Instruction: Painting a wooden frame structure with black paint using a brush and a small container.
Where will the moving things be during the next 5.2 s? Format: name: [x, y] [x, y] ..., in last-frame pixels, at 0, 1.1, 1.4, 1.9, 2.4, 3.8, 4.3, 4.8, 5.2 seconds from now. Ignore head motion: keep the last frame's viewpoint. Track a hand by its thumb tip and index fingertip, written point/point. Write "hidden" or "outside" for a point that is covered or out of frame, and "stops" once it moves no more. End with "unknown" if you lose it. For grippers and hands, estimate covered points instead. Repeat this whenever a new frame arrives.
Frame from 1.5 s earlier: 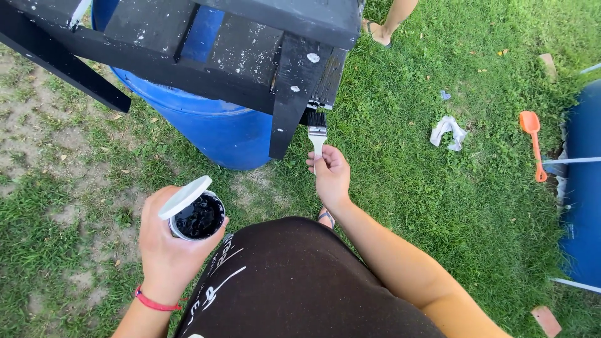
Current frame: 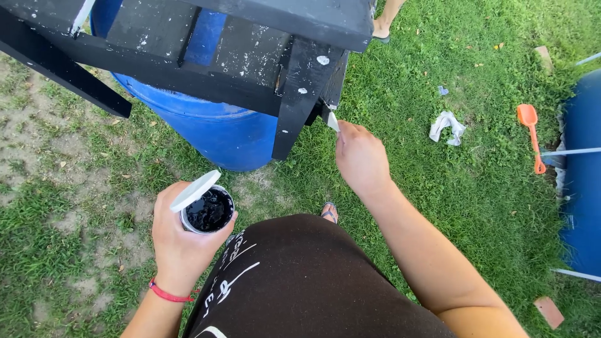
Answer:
white-handled paintbrush: [333, 122] [344, 129] [347, 141] [341, 134] [349, 136] [329, 137] [333, 139] [326, 142] [325, 126]
small black paint container with white flip lid: [207, 209] [210, 207] [206, 207] [206, 207] [203, 208] [207, 211] [209, 214] [201, 218] [203, 222]
left hand: [233, 215]/[198, 186] [235, 213]/[200, 184] [234, 214]/[198, 184] [233, 214]/[196, 185] [231, 213]/[195, 184] [234, 217]/[195, 188] [238, 219]/[198, 189] [231, 222]/[188, 194] [231, 225]/[189, 198]
right hand: [342, 135]/[338, 129] [353, 143]/[346, 135] [358, 151]/[353, 151] [353, 143]/[347, 142] [358, 141]/[355, 153] [340, 142]/[330, 155] [341, 145]/[337, 159] [326, 150]/[321, 153] [327, 130]/[319, 131]

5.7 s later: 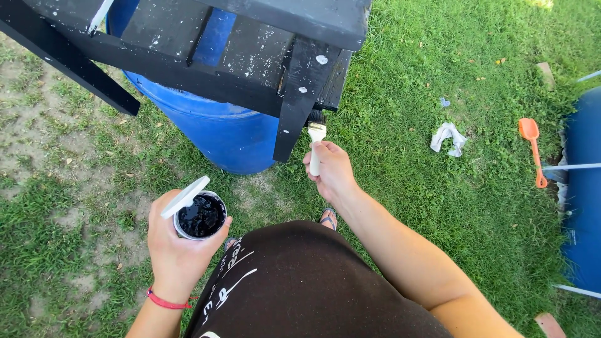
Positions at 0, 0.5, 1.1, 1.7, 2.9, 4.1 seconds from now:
white-handled paintbrush: [316, 139] [316, 136] [328, 135] [346, 117] [365, 101] [369, 97]
right hand: [317, 145]/[312, 145] [319, 142]/[311, 142] [333, 141]/[326, 141] [359, 130]/[354, 121] [384, 113]/[372, 90] [391, 95]/[373, 92]

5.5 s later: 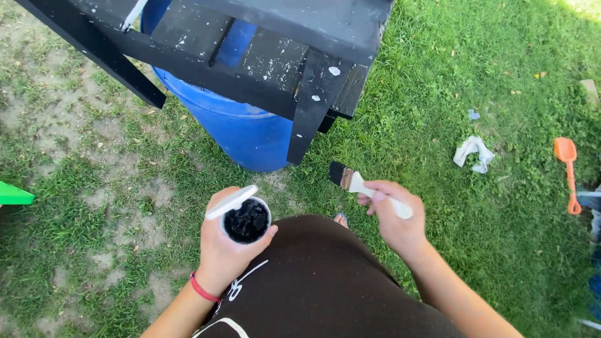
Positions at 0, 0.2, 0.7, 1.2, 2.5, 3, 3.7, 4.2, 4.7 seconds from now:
white-handled paintbrush: [364, 187] [354, 190] [365, 158] [424, 170] [396, 154] [349, 135] stops
small black paint container with white flip lid: [245, 220] [229, 221] [223, 219] [294, 203] [262, 202] [257, 202] [237, 203] [235, 205] [238, 213]
left hand: [274, 228]/[250, 192] [260, 230]/[233, 193] [256, 229]/[229, 191] [318, 218]/[299, 177] [292, 214]/[255, 187] [288, 216]/[259, 184] [272, 217]/[243, 190] [270, 217]/[242, 192] [272, 223]/[247, 201]
right hand: [376, 193]/[365, 186] [359, 199]/[353, 188] [375, 161]/[366, 154] [437, 177]/[430, 166] [409, 155]/[404, 153] [363, 135]/[356, 134] [366, 135]/[361, 132] [358, 143]/[354, 136] [359, 144]/[355, 136]

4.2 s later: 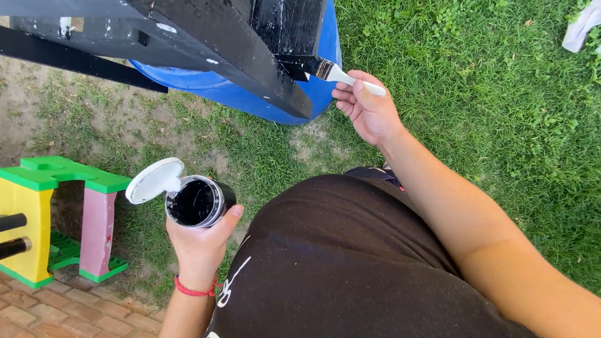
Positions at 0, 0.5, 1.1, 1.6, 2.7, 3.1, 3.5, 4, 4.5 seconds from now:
white-handled paintbrush: [343, 77] [341, 77] [339, 80] [343, 81] [352, 81] [344, 86] [348, 68] [332, 67] [355, 64]
small black paint container with white flip lid: [197, 201] [202, 209] [205, 212] [203, 213] [199, 215] [201, 212] [200, 213] [201, 210] [199, 205]
left hand: [239, 206]/[207, 184] [244, 211]/[212, 193] [250, 213]/[210, 196] [246, 216]/[207, 197] [241, 216]/[206, 202] [244, 214]/[207, 198] [244, 215]/[210, 201] [240, 212]/[216, 200] [240, 207]/[215, 196]
right hand: [354, 84]/[348, 75] [351, 86]/[344, 77] [350, 85]/[344, 75] [352, 87]/[346, 80] [361, 88]/[355, 80] [354, 93]/[346, 86] [359, 71]/[351, 64] [345, 60]/[335, 61] [366, 67]/[359, 57]

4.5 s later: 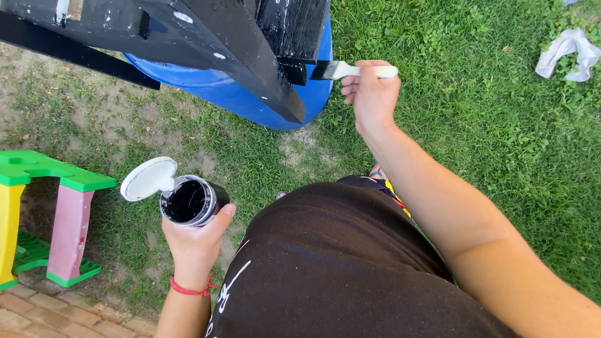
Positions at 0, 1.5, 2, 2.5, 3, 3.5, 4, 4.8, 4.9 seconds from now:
white-handled paintbrush: [351, 70] [352, 75] [348, 85] [333, 92] [341, 96] [338, 97] [333, 100] [331, 96] [323, 100]
small black paint container with white flip lid: [192, 201] [188, 191] [187, 193] [194, 189] [190, 187] [189, 185] [190, 185] [185, 187] [185, 188]
left hand: [233, 205]/[208, 192] [231, 198]/[206, 180] [228, 199]/[203, 178] [235, 196]/[212, 176] [232, 196]/[209, 175] [231, 193]/[210, 175] [230, 194]/[205, 171] [226, 197]/[202, 176] [227, 197]/[202, 176]
right hand: [362, 74]/[355, 64] [366, 70]/[359, 69] [357, 89]/[350, 84] [342, 99]/[335, 94] [349, 103]/[342, 97] [347, 102]/[341, 95] [338, 116]/[333, 106] [335, 112]/[329, 100] [328, 115]/[323, 102]

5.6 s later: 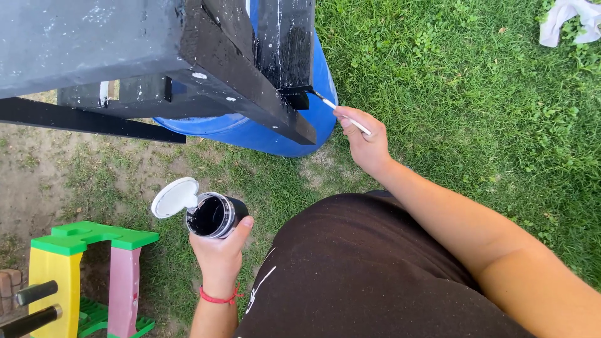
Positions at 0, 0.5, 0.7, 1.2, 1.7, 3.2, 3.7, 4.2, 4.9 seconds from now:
white-handled paintbrush: [335, 108] [333, 110] [339, 116] [344, 108] [333, 110] hidden hidden hidden outside
small black paint container with white flip lid: [213, 215] [213, 210] [213, 211] [213, 204] [216, 203] [586, 71] [469, 41] outside outside
left hand: [249, 216]/[226, 201] [251, 212]/[225, 196] [249, 212]/[227, 197] [252, 209]/[226, 191] [253, 208]/[229, 191] outside/[587, 39] [533, 66]/[468, 20] outside outside
right hand: [341, 120]/[334, 111] [342, 120]/[333, 109] [348, 123]/[340, 114] [355, 117]/[345, 109] [345, 119]/[335, 108] unknown

